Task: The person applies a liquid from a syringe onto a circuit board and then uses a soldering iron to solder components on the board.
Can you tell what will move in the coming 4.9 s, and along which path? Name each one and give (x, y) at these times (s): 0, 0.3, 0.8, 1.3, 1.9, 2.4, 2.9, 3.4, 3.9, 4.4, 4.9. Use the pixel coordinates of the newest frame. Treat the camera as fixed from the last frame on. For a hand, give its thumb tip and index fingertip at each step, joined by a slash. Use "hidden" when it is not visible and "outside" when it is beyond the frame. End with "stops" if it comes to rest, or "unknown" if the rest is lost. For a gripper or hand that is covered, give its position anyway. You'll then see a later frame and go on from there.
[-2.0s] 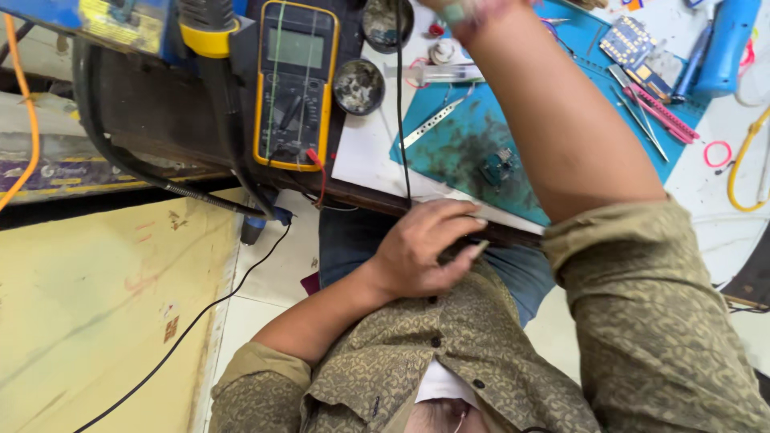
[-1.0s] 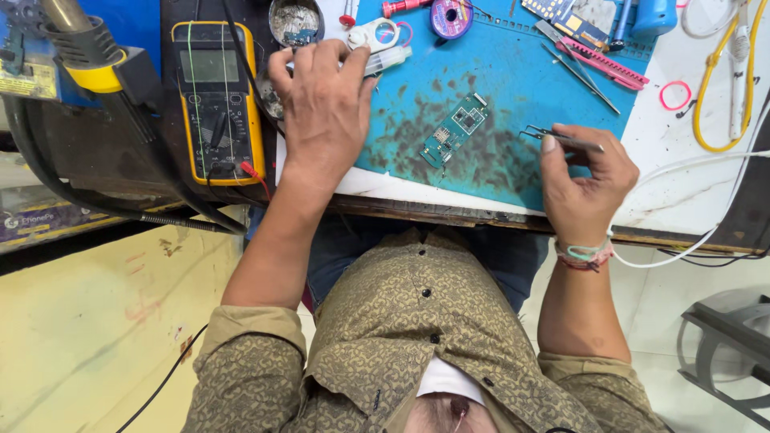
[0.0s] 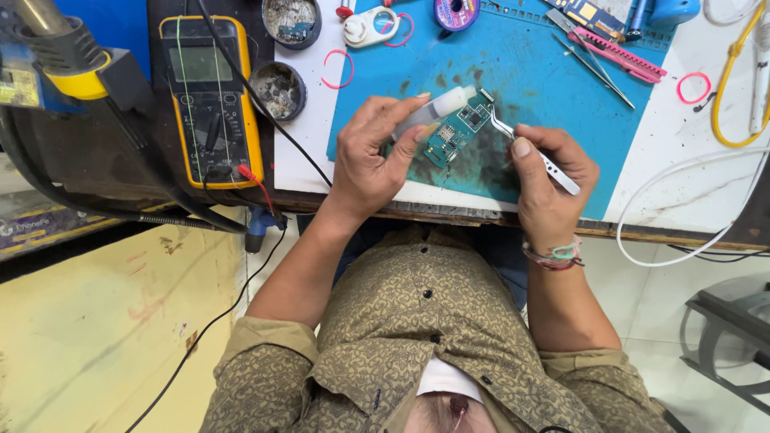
clear plastic syringe: (431, 112) (430, 113) (435, 116) (435, 115) (435, 116) (435, 116) (433, 111) (390, 65) stops
curved metal tweezers: (537, 155) (537, 132) (532, 133) (533, 135) (533, 136) (532, 136) (539, 135) (508, 149) (499, 150) (490, 157) (477, 156)
left hand: (426, 129)/(425, 96) (421, 127)/(424, 97) (429, 130)/(430, 101) (429, 130)/(430, 101) (428, 131)/(431, 102) (427, 131)/(430, 104) (423, 125)/(421, 93) (443, 147)/(432, 114) (449, 155)/(439, 124) stops
right hand: (518, 143)/(524, 131) (523, 128)/(528, 112) (518, 129)/(520, 117) (518, 130)/(520, 120) (518, 129)/(518, 121) (518, 130)/(518, 122) (524, 128)/(525, 118) (495, 141)/(500, 132) (487, 142)/(492, 132) (479, 152)/(482, 138) (470, 159)/(470, 144)

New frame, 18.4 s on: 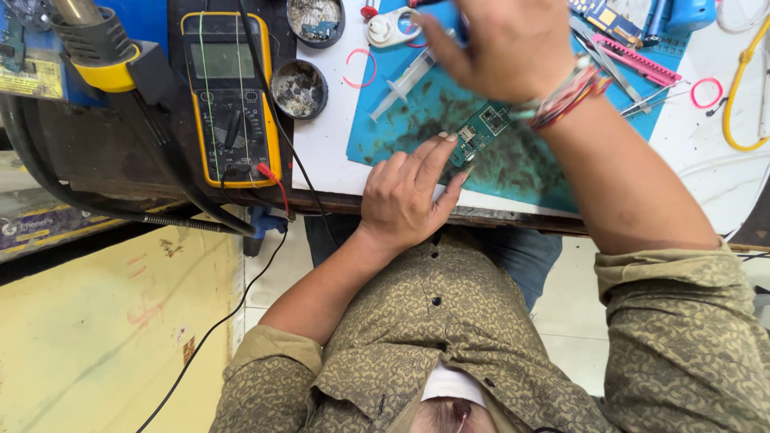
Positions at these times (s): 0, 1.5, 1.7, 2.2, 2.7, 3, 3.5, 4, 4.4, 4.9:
dark-handled soldering iron: hidden (580, 43) (640, 103) (544, 202) (543, 196) (541, 197) (539, 199) (536, 195) (545, 180) (519, 147)
left hand: (459, 175)/(450, 133) (473, 238)/(474, 227) (472, 279)/(472, 267) (465, 162)/(456, 120) (464, 162)/(456, 124) (465, 161)/(457, 124) (466, 162)/(457, 125) (466, 163)/(457, 126) (466, 163)/(453, 125) (458, 183)/(467, 152)
right hand: (433, 27)/(452, 9) (513, 5)/(496, 3) (637, 80)/(642, 76) (528, 176)/(541, 171) (521, 171)/(534, 168) (520, 173)/(534, 170) (520, 174)/(531, 169) (517, 171)/(529, 166) (518, 166)/(532, 144) (481, 137)/(511, 96)

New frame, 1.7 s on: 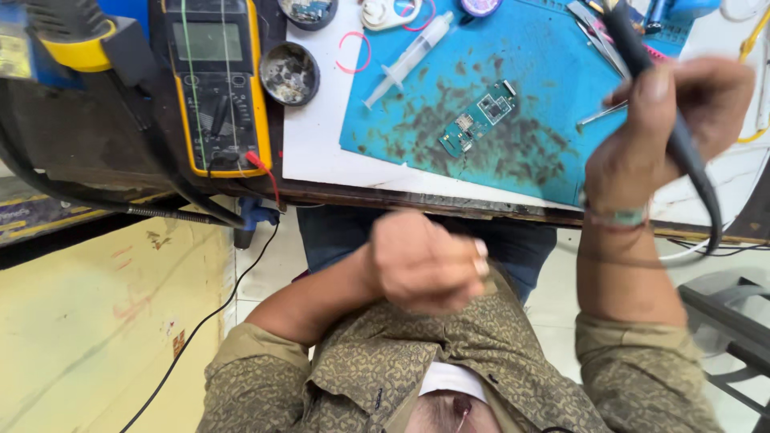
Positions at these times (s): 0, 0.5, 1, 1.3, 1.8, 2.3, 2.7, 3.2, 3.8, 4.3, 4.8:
dark-handled soldering iron: (656, 96) (547, 196) (546, 190) (544, 192) (543, 193) (540, 190) (551, 174) (525, 140) (525, 189) (513, 194) (511, 194)
left hand: (474, 276)/(476, 265) (468, 154)/(460, 110) (467, 154)/(459, 115) (468, 154)/(460, 114) (469, 154)/(461, 115) (469, 155)/(461, 116) (469, 155)/(457, 115) (460, 176)/(470, 144) (449, 149)/(452, 119) stops
right hand: (656, 71)/(659, 67) (531, 169)/(545, 164) (525, 165)/(538, 161) (524, 166)/(538, 163) (523, 167)/(535, 163) (521, 164)/(533, 159) (523, 159)/(538, 137) (486, 129)/(519, 86) (505, 168)/(511, 142) (488, 170)/(499, 160) (488, 170)/(499, 160)

